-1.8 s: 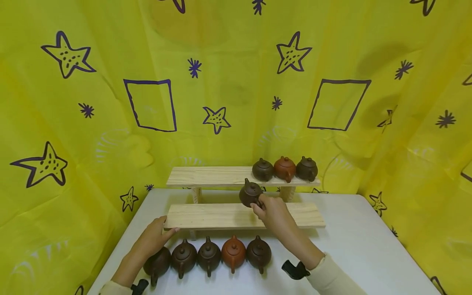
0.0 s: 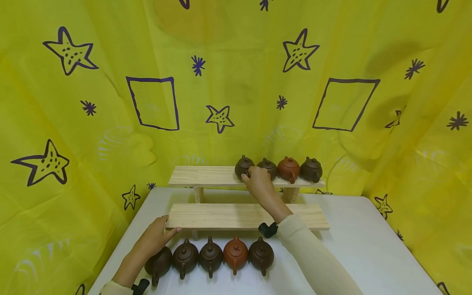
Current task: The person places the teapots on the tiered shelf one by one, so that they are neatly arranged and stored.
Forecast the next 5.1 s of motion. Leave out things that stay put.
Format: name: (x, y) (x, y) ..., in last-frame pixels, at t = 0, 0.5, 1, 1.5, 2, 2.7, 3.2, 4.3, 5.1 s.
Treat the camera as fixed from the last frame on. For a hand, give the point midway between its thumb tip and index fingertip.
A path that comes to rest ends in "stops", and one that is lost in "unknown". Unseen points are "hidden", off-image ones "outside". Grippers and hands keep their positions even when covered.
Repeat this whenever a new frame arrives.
right hand: (249, 178) (248, 178) (248, 179) (251, 188) (269, 220) (272, 275) (270, 276) (269, 278) (273, 274)

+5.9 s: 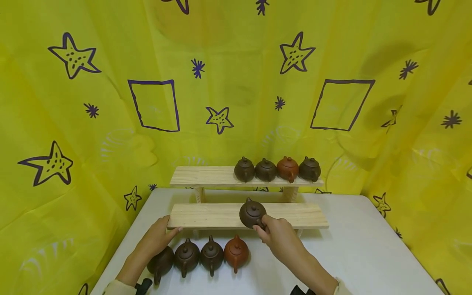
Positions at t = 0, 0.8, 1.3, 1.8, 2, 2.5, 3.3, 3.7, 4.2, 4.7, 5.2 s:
dark brown clay teapot: (253, 214) (226, 184) (222, 174) stops
right hand: (262, 233) (234, 199) (228, 187) (226, 183) (225, 182) (225, 180) (225, 180) (226, 184) (230, 215) (237, 265) (240, 277)

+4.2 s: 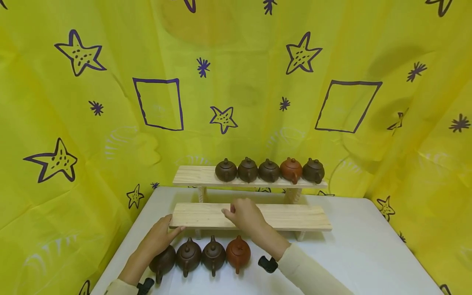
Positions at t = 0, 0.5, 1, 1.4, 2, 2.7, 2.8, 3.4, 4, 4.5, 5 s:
red clay teapot: (238, 253) (238, 253) (238, 253) (238, 253) (239, 253) (239, 253) (239, 253) (240, 252) (228, 224) (209, 194) (205, 177)
right hand: (232, 216) (239, 266) (242, 278) (245, 275) (246, 272) (246, 272) (247, 272) (249, 272) (240, 241) (219, 210) (212, 190)

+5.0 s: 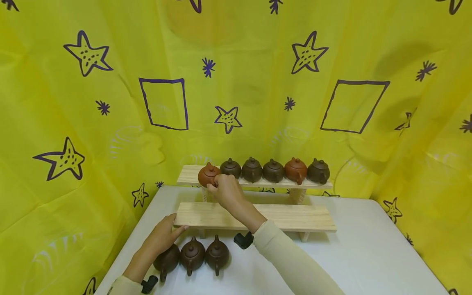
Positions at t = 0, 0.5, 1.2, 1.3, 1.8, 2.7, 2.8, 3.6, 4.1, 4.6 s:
dark brown clay teapot: (218, 255) (218, 255) (218, 255) (218, 255) (218, 255) (218, 255) (218, 255) (217, 254) (218, 256) (237, 262)
right hand: (217, 189) (215, 185) (211, 182) (210, 182) (209, 182) (213, 232) (213, 244) (226, 273) (229, 271) (248, 279)

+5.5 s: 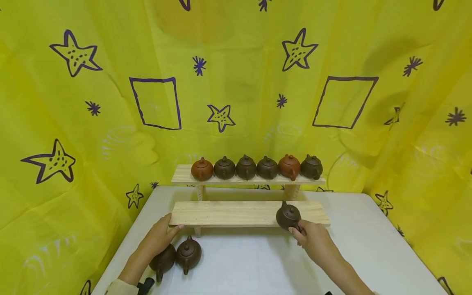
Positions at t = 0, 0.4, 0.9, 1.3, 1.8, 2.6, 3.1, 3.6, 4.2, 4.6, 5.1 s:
dark brown clay teapot: (288, 216) (302, 206) (302, 209) stops
right hand: (297, 235) (310, 223) (311, 223) (310, 224) (311, 225) (257, 244) (196, 270) (190, 268) (200, 270) (202, 268) (204, 273)

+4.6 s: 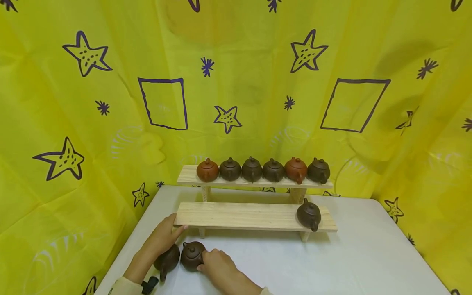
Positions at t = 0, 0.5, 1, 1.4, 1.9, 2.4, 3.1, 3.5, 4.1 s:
dark brown clay teapot: (193, 256) (196, 261) (199, 265) (211, 266) (235, 242) (261, 215) (269, 212) stops
right hand: (206, 269) (208, 275) (211, 280) (224, 280) (246, 259) (269, 232) (276, 227) (275, 226) (275, 233)

